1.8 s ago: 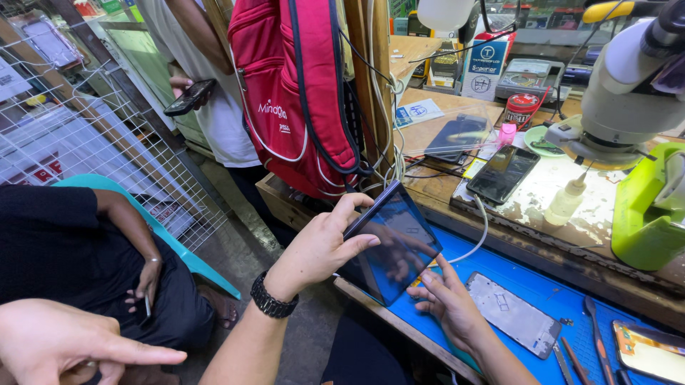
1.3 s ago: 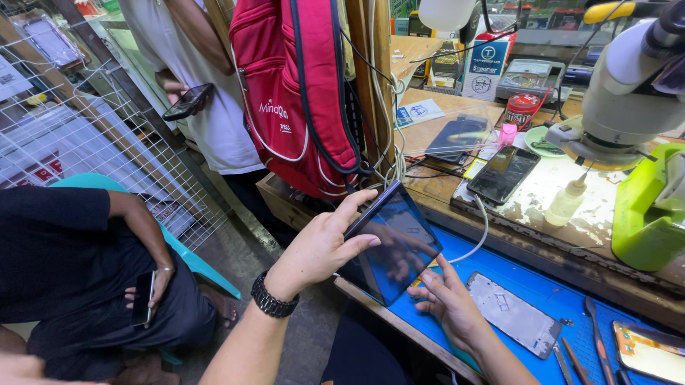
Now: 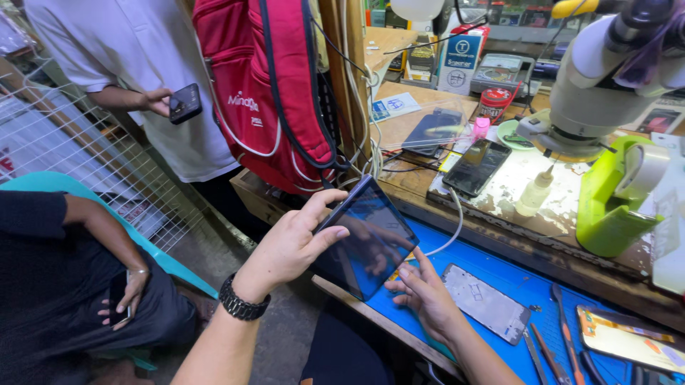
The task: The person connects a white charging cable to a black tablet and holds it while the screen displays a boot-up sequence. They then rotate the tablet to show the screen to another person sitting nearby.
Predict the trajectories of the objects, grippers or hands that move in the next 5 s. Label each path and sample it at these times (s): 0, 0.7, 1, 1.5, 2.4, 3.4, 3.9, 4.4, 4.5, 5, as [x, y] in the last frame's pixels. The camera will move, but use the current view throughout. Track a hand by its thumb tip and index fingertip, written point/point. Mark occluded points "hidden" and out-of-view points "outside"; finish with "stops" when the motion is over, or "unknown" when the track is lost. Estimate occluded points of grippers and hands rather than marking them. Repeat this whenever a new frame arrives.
black tablet: [362, 238] [350, 239] stops
left hand: [347, 231]/[347, 195] [337, 229]/[335, 203] [328, 231]/[327, 203] [328, 234]/[327, 206] [323, 233]/[325, 205] stops

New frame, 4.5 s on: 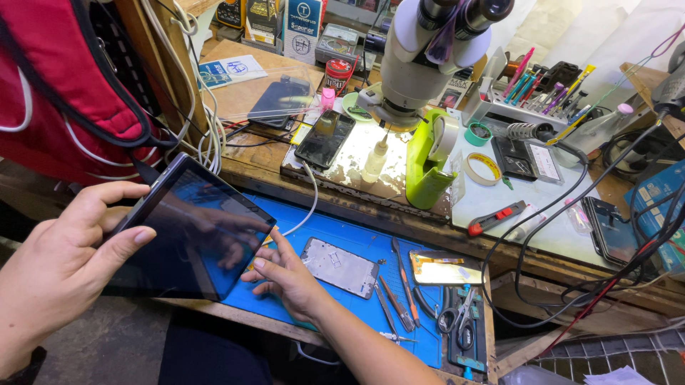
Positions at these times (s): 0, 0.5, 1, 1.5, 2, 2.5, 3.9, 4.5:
left hand: [148, 231]/[145, 192] [145, 231]/[145, 192] [139, 230]/[138, 192] [134, 230]/[133, 196] [127, 229]/[130, 196] [126, 228]/[129, 195] [137, 241]/[131, 188] [140, 247]/[134, 186]

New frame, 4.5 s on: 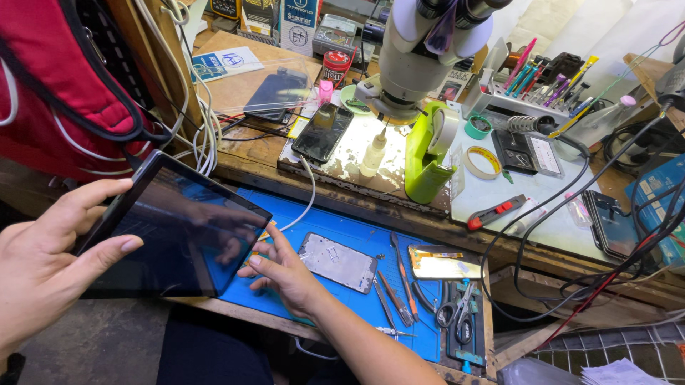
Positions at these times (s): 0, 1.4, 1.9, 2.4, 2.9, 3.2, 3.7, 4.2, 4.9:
left hand: [135, 241]/[128, 179] [132, 243]/[126, 181] [128, 246]/[121, 186] [133, 254]/[118, 173] [138, 255]/[124, 173] [137, 256]/[115, 173] [112, 244]/[113, 186] [98, 233]/[124, 194] [105, 229]/[114, 191]
right hand: [252, 258]/[257, 223] [254, 257]/[259, 222] [253, 258]/[257, 223] [253, 258]/[260, 223] [252, 261]/[263, 221] [252, 262]/[266, 222] [252, 259]/[260, 221] [252, 260]/[260, 222] [259, 260]/[280, 218]

